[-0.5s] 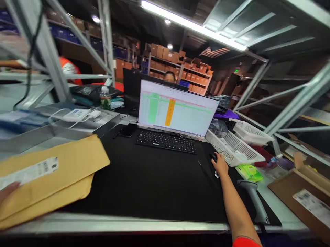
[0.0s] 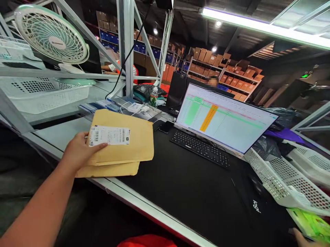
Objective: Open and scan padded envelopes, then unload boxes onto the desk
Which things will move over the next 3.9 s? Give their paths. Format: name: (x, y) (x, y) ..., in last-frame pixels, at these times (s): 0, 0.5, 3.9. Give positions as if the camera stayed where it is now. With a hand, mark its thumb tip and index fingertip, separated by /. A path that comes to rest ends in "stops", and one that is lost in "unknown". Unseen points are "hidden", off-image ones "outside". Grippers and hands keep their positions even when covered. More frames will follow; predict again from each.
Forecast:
yellow padded envelope: (120, 139) (162, 138) (161, 170)
black computer mouse: (256, 185) (256, 185) (256, 179)
left hand: (107, 143)/(95, 138) (144, 149)/(133, 134) (126, 194)/(132, 186)

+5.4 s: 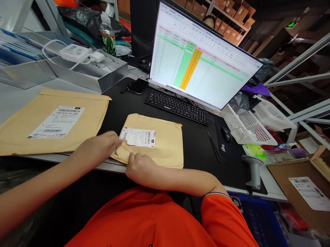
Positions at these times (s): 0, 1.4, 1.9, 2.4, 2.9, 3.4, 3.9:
yellow padded envelope: (152, 142) (134, 125) (173, 119) (160, 101) (163, 120) (174, 134) (166, 139)
left hand: (121, 142)/(116, 148) (154, 101)/(151, 90) (168, 104)/(162, 105) (188, 118)/(184, 119) (186, 129)/(173, 128) (209, 158)/(206, 156) (139, 125)/(137, 128)
right hand: (134, 163)/(134, 164) (157, 91)/(161, 99) (202, 89)/(196, 94) (191, 111)/(193, 117) (205, 104)/(202, 108) (202, 142)/(200, 137) (199, 141)/(197, 134)

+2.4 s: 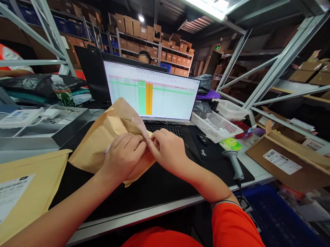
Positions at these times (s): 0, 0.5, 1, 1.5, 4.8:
yellow padded envelope: (111, 141) (123, 155) (143, 161) (141, 169) hidden
left hand: (146, 144)/(145, 146) (148, 154)/(135, 159) (180, 172)/(177, 172) (105, 168)/(106, 170) unknown
right hand: (147, 137)/(153, 141) (165, 124)/(164, 127) (173, 159)/(170, 154) (171, 158)/(169, 152) (232, 150)/(232, 149)

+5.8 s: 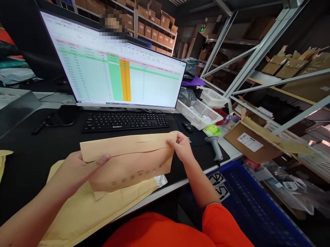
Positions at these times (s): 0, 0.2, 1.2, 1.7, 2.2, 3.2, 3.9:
beige glossy product pouch: (131, 162) (131, 161) (102, 150) hidden outside (39, 134) (101, 146)
gray handheld barcode scanner: (216, 148) (216, 148) hidden hidden (215, 149) (209, 150) (209, 150)
left hand: (112, 157)/(109, 151) (113, 160)/(112, 153) (88, 153)/(85, 149) (36, 159)/(18, 167) (38, 155)/(29, 160) (5, 155)/(27, 160) (57, 150)/(59, 148)
right hand: (167, 139)/(168, 135) (171, 132)/(167, 132) unknown

